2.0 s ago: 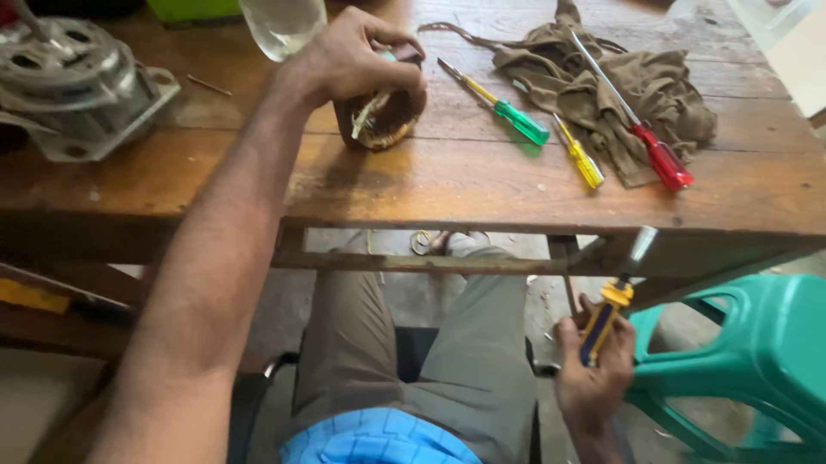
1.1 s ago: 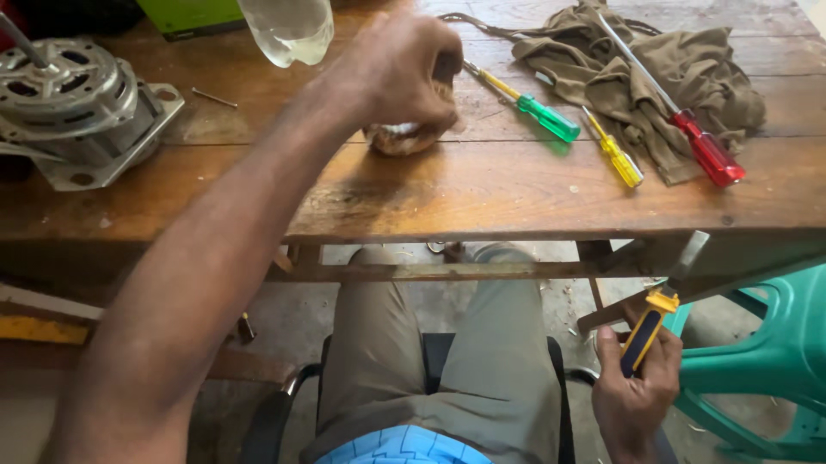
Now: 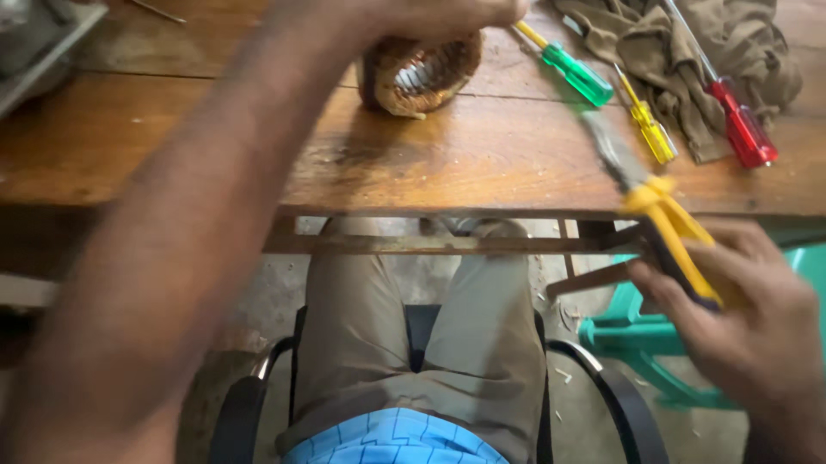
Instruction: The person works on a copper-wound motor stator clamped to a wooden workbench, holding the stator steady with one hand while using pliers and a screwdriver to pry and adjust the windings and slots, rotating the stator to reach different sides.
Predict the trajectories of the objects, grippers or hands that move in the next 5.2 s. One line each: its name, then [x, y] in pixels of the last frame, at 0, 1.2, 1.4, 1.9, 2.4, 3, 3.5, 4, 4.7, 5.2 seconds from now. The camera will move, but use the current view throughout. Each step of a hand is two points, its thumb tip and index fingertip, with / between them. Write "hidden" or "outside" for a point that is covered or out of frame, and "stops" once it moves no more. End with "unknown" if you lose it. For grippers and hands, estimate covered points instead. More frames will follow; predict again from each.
copper-wound motor stator: [419, 67] [420, 102] [466, 93] [445, 75] [514, 24] [498, 18] [518, 25] [461, 89] [448, 62] [444, 56]
yellow-handled pliers: [649, 200] [570, 133] stops
small yellow screwdriver: [645, 120] [652, 91] [679, 42] [566, 188] [506, 142] [481, 135] [477, 130] [448, 110] [437, 82] [453, 97]
left hand: [517, 9]/[463, 18] [479, 2]/[423, 49] outside [561, 17]/[529, 11] [551, 27]/[492, 15] [549, 28]/[467, 32] [558, 42]/[485, 28] [554, 30]/[495, 34] outside/[478, 22] outside/[480, 16]
right hand: [640, 281]/[659, 245] [677, 118]/[705, 72] [719, 69]/[717, 40] [574, 217]/[561, 191] [484, 156]/[491, 113] [461, 161]/[466, 120] [458, 148]/[464, 117] [455, 143]/[459, 106] [447, 150]/[456, 97] [452, 126]/[455, 79]

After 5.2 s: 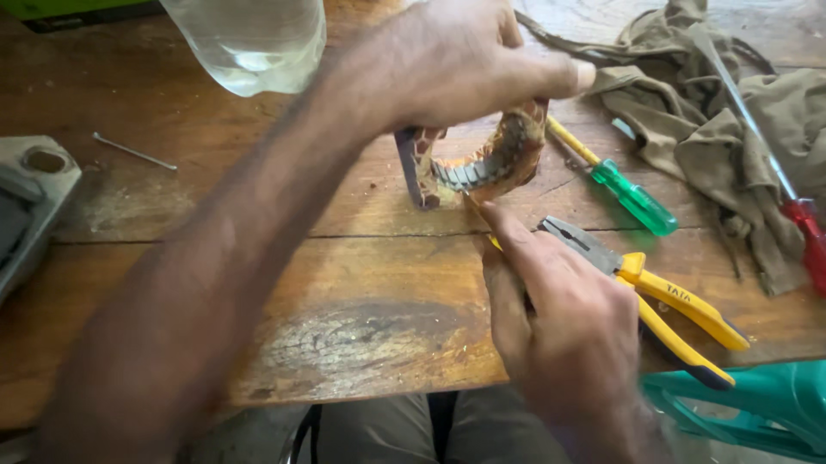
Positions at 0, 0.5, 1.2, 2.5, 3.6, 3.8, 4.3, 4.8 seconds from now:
copper-wound motor stator: [472, 155] [473, 157] [468, 150] [476, 159] [562, 132] [563, 140] [565, 145] [568, 144]
yellow-handled pliers: [632, 275] [632, 275] [632, 275] [632, 275] [622, 278] [626, 290] [576, 248] [552, 253]
small yellow screwdriver: [490, 236] [502, 246] [476, 224] [480, 213] [716, 238] stops
left hand: [580, 80]/[513, 108] [582, 95]/[499, 104] [572, 87]/[501, 102] [581, 86]/[512, 103] [603, 160]/[534, 114] [607, 152]/[534, 113] [605, 152]/[523, 139] [609, 154]/[532, 131]
right hand: [488, 258]/[491, 206] [484, 241]/[503, 195] [471, 250]/[488, 218] [473, 229]/[479, 199] [621, 337]/[669, 314] [630, 333]/[669, 314] [589, 323]/[601, 267] [568, 312]/[573, 279]

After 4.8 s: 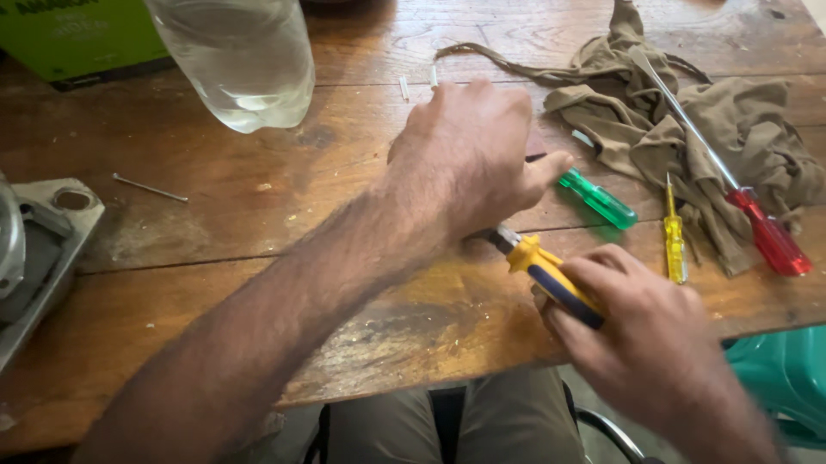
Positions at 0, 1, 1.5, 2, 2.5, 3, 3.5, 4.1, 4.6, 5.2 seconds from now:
copper-wound motor stator: [533, 157] [519, 151] [484, 151] [484, 151] [504, 147] [520, 141] [535, 149] [530, 137] [446, 177] [447, 175]
yellow-handled pliers: [529, 255] [711, 361] [697, 380] [608, 331] [626, 259] stops
small yellow screwdriver: [672, 232] [672, 232] [672, 232] [672, 232] [676, 224] [591, 283] [525, 273] [505, 254] [460, 220] [454, 214]
left hand: [567, 164]/[502, 148] [549, 158]/[475, 169] [524, 164]/[473, 168] [515, 170]/[446, 178] [540, 169]/[461, 167] [549, 156]/[470, 173] [560, 147]/[499, 142] [552, 136]/[495, 136] [523, 107]/[457, 135] [527, 102]/[467, 124]
right hand: [550, 309]/[553, 278] [686, 416]/[655, 402] [636, 405]/[633, 377] [606, 380]/[616, 359] [675, 252]/[705, 249] [624, 314]/[614, 261] [497, 272]/[492, 235] [496, 264]/[482, 227] [474, 268]/[476, 219] [466, 263]/[468, 216]

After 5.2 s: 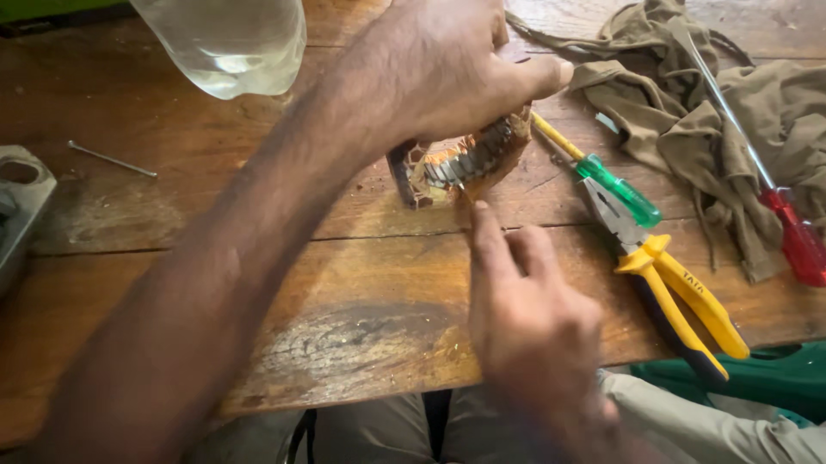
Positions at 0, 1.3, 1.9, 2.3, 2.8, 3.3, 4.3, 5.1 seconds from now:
copper-wound motor stator: [460, 155] [447, 152] [448, 140] [444, 142] [440, 136] [449, 143] [443, 131] [423, 103]
small yellow screwdriver: [467, 200] [486, 201] [527, 229] [479, 195] [498, 215] [486, 214] [497, 224] [463, 185]
left hand: [558, 75]/[485, 97] [508, 64]/[488, 60] [536, 43]/[469, 92] [524, 53]/[473, 81] [525, 49]/[476, 80] [543, 66]/[482, 83] [529, 48]/[474, 78] [484, 20]/[445, 53]
right hand: [477, 254]/[483, 203] [505, 216]/[481, 195] [492, 207]/[490, 201] [489, 217]/[482, 219] [479, 214]/[486, 211] [476, 221]/[478, 214] [471, 203]/[475, 199] [457, 197]/[468, 183]

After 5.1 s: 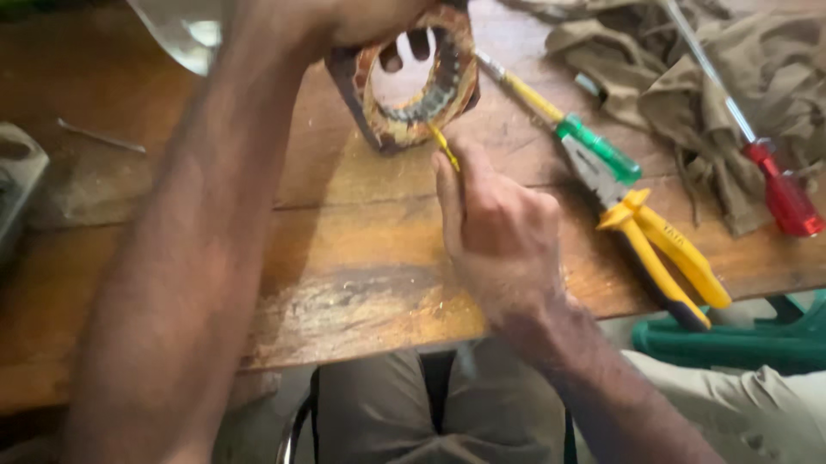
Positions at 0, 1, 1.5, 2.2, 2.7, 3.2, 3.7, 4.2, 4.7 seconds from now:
copper-wound motor stator: [407, 75] [450, 132] [442, 153] [436, 149] [432, 150] [444, 141] [433, 137] stops
yellow-handled pliers: [626, 213] [623, 216] [554, 229] [497, 190] [501, 188] [565, 266] [683, 378] [691, 202] [674, 193]
small yellow screwdriver: [447, 150] [676, 176] stops
left hand: outside/[425, 23] [539, 64]/[471, 59] [541, 50]/[489, 15] [512, 47]/[500, 32] [503, 33]/[527, 11] [538, 64]/[483, 58] [536, 90]/[475, 76] [516, 76]/[471, 66] [526, 75]/[477, 53]
right hand: [440, 161]/[452, 149] [625, 272]/[663, 255] [577, 283]/[593, 252] [531, 265]/[539, 216] [531, 219]/[533, 263] [611, 350]/[586, 380] [593, 409]/[595, 370] [665, 255]/[710, 228] [655, 186]/[668, 166]

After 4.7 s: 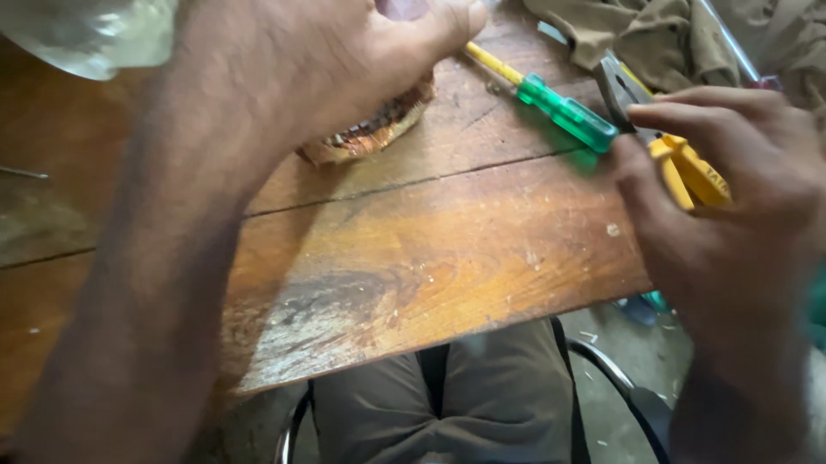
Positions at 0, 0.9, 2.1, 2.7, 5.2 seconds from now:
copper-wound motor stator: [372, 122] [374, 107] [381, 124] [386, 115] [376, 53]
small yellow screwdriver: [635, 80] [635, 80] [663, 101] [766, 111] [386, 106]
left hand: [467, 29]/[410, 9] [455, 33]/[385, 46] [464, 18]/[373, 24] [479, 6]/[396, 8] outside/[391, 5]
right hand: [635, 147]/[649, 121] [555, 130]/[573, 102] [714, 117]/[705, 92] [742, 125]/[759, 64] [405, 149]/[401, 105]

